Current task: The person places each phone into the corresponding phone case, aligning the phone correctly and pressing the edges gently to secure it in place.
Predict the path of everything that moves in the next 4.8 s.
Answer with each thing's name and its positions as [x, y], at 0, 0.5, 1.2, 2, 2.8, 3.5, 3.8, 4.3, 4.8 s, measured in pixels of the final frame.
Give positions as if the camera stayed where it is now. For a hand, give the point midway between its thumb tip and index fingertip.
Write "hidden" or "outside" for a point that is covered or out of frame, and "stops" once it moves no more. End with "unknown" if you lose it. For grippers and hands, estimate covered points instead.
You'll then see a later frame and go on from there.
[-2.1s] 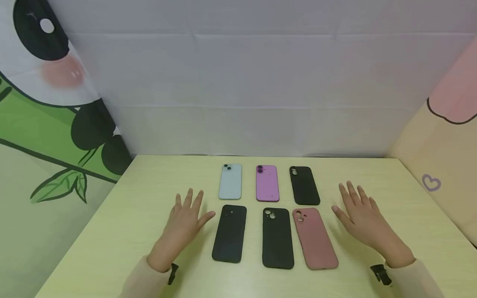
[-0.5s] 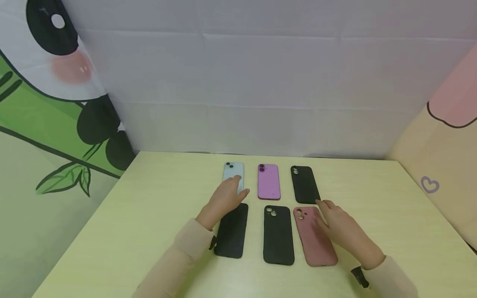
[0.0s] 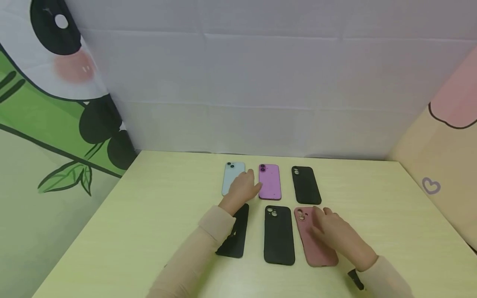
purple phone: [270, 181] [270, 181] [270, 181] [265, 191] [267, 190] [270, 189] [271, 185] [273, 184] [274, 181]
pink phone case: [315, 237] [315, 237] [315, 237] [307, 259] [308, 258] [305, 241] [306, 236] [309, 230] [310, 227]
left hand: [249, 179] [256, 182] [259, 186] [260, 195] [259, 196] [256, 189] [256, 185] [259, 185] [259, 181]
right hand: [305, 220] [301, 224] [295, 232] [288, 242] [294, 241] [302, 223] [307, 216] [308, 211] [310, 207]

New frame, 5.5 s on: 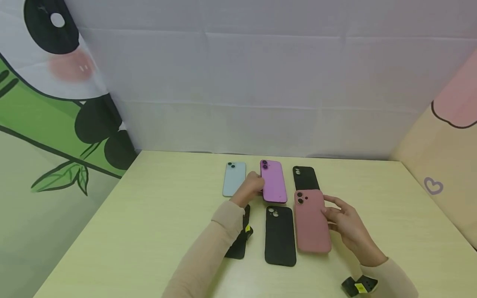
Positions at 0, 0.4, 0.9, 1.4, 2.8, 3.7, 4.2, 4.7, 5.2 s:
purple phone: [274, 181] [272, 183] [274, 192] [276, 198] [275, 200] [275, 206] hidden hidden hidden
pink phone case: [312, 221] [310, 217] [307, 213] [300, 209] [290, 202] [289, 202] [287, 203] stops
left hand: [256, 181] [254, 180] [257, 188] [261, 195] [267, 196] stops
right hand: [316, 201] [316, 197] [313, 195] [306, 192] [295, 188] [293, 190] stops

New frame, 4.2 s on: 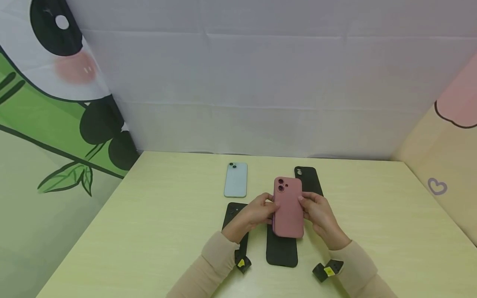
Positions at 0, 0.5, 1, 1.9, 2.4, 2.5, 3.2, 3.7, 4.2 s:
pink phone case: [288, 208] [286, 207] [285, 207] [285, 209] [284, 209] [285, 208] [290, 195] [288, 195] [286, 193]
left hand: [272, 202] [270, 202] [269, 200] [269, 201] [269, 199] [269, 198] [262, 200] [259, 200] [256, 196]
right hand: [293, 194] [291, 194] [291, 195] [293, 188] [293, 189] [295, 189] [304, 184] [302, 184] [300, 181]

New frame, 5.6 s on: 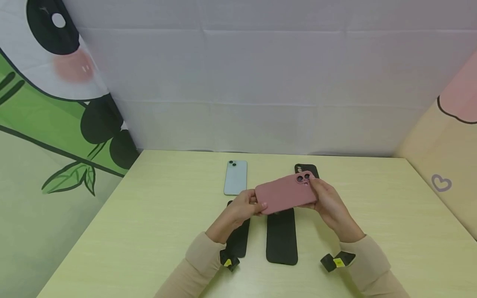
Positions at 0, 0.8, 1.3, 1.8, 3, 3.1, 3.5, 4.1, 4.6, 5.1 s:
pink phone case: [286, 193] [290, 198] [290, 202] [287, 204] [286, 210] [285, 205] [276, 193] [278, 183] [279, 176] [278, 175]
left hand: [260, 199] [263, 203] [261, 204] [256, 199] [263, 215] [262, 211] [257, 203] [262, 193] [265, 184] [264, 187]
right hand: [299, 176] [302, 180] [301, 181] [300, 183] [298, 187] [296, 187] [279, 205] [282, 193] [283, 183] [283, 183]

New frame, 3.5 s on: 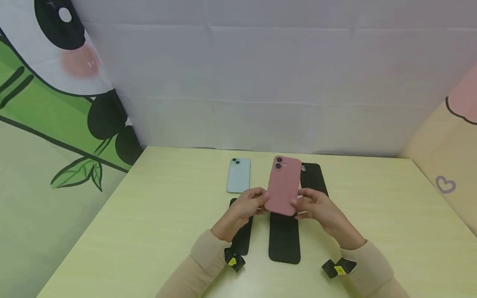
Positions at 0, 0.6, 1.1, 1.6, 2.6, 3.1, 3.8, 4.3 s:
pink phone case: [283, 185] [287, 175] [289, 166] [288, 166] [284, 173] [281, 179] stops
left hand: [264, 196] [268, 186] [270, 178] [269, 181] [266, 187] [262, 190] [240, 170] [236, 174]
right hand: [286, 198] [287, 186] [287, 177] [287, 177] [287, 187] [287, 188] [282, 195] [276, 208]

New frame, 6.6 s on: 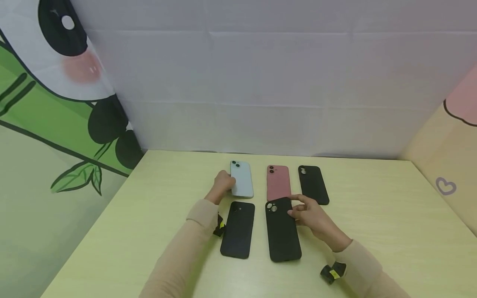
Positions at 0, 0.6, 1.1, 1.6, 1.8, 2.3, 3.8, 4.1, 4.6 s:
light blue phone: [241, 180] [244, 180] [248, 178] [260, 181] [263, 183] [267, 190] [270, 196] stops
black phone case: [283, 229] [283, 226] [284, 219] [286, 208] [287, 205] [288, 201] [285, 198] stops
left hand: [223, 181] [226, 182] [233, 176] [245, 180] [248, 182] [253, 189] [264, 195] stops
right hand: [282, 203] [284, 202] [287, 196] [291, 188] [294, 186] [297, 183] [292, 182] stops

